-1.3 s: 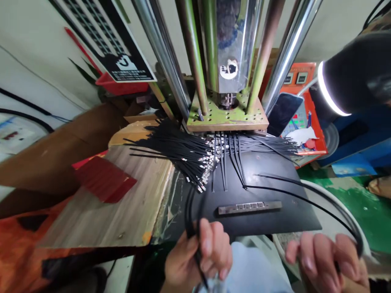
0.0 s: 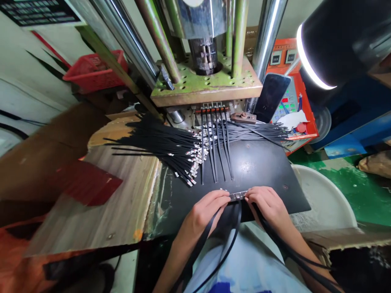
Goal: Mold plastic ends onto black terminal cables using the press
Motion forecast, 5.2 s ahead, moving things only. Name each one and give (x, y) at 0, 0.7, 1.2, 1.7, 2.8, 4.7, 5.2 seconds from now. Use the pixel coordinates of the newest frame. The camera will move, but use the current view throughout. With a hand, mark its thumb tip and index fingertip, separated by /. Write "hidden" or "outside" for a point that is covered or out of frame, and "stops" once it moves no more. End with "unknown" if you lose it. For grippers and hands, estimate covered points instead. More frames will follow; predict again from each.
small bunch of black terminal cables: (232, 238) (236, 240) (238, 235) (239, 238) (236, 231) (239, 206) (239, 206)
single black terminal cable: hidden hidden hidden (192, 255) (185, 250) (153, 145) (160, 151)
left hand: (224, 204)/(234, 202) (230, 207)/(239, 206) (222, 206)/(229, 201) (220, 212)/(225, 208) (209, 222)/(203, 199) (151, 154)/(150, 147) (210, 108)/(208, 109)
right hand: (250, 200)/(247, 204) (256, 198)/(249, 200) (259, 197)/(255, 199) (257, 195)/(254, 197) (266, 210)/(251, 200) unknown

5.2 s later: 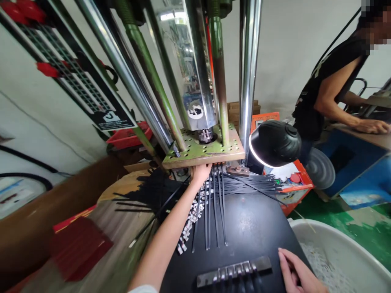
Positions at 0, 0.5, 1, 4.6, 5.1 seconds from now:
small bunch of black terminal cables: (213, 208) (213, 208) (213, 208) (212, 207) (222, 201)
left hand: (211, 163)/(209, 163) (215, 161)/(216, 161) (208, 177)/(203, 170) (206, 161)/(203, 158) unknown

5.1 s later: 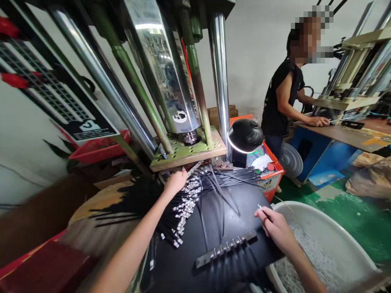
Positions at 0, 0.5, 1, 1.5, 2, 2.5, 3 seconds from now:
slotted metal jig bar: (227, 249) (227, 249) (227, 249) (227, 249) (227, 249) (235, 260) (230, 250)
slotted metal jig bar: hidden (184, 188) (192, 187) (187, 187) (226, 218) (232, 216) (232, 216)
small bunch of black terminal cables: (235, 273) (235, 273) (235, 273) (235, 273) (235, 273) (246, 281) (238, 272)
small bunch of black terminal cables: (211, 196) (222, 185) (231, 191) (228, 179) hidden hidden hidden
right hand: (258, 212)/(253, 220) (199, 191)/(202, 187) (211, 181)/(214, 178) (209, 189)/(202, 170) (239, 215)/(236, 211) (260, 271)/(241, 270) (254, 244)/(236, 244)

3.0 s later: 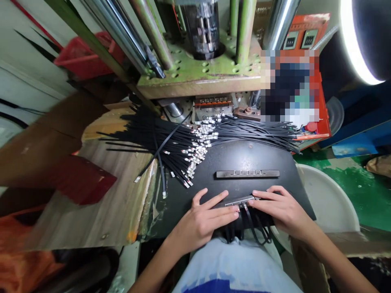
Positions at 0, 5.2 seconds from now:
right hand: (267, 206)/(249, 203) (278, 213)/(280, 192)

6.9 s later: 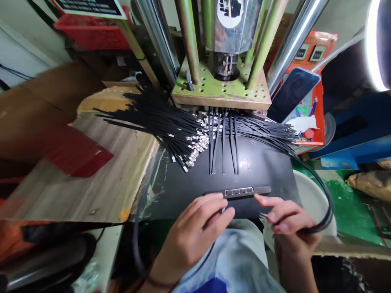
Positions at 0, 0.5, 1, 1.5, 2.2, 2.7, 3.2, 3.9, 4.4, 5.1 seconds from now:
slotted metal jig bar: (239, 192) (240, 190) (230, 191) (236, 193) (239, 192) (250, 197) (242, 196) (231, 192) (237, 190) (237, 190)
small bunch of black terminal cables: (309, 175) (252, 229) (255, 220) (246, 225) (241, 230) (245, 235) (247, 213) stops
left hand: (222, 224)/(237, 219) (229, 198)/(235, 200) (178, 166)/(178, 163) (212, 221)/(220, 219) (219, 203)/(226, 206) (253, 202)/(260, 208) (146, 139)/(147, 138) (221, 102)/(219, 108) (223, 91)/(221, 87) (232, 90)/(226, 91)
right hand: (280, 223)/(278, 227) (243, 200)/(235, 200) (247, 195)/(244, 197) (257, 194)/(252, 199) (266, 194)/(259, 192) (259, 195)/(248, 200) (291, 193)/(291, 193) (258, 193)/(251, 190) (282, 193)/(277, 190) (281, 193)/(276, 193)

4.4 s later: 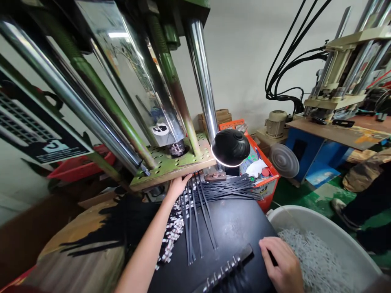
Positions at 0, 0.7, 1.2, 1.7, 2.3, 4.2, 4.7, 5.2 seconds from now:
slotted metal jig bar: hidden hidden hidden hidden (165, 197) (205, 202) (205, 202) (221, 226)
small bunch of black terminal cables: (197, 220) (197, 220) (197, 220) (208, 190) (196, 200) hidden hidden hidden
large bundle of molded black cables: (229, 189) (229, 189) (229, 189) (229, 189) (210, 193) (294, 231) outside outside
right hand: (263, 246)/(259, 245) (263, 246)/(259, 249) (289, 283)/(285, 289) (203, 224)/(198, 213) (209, 210)/(202, 191) (341, 270)/(335, 259) outside (299, 258)/(288, 247)

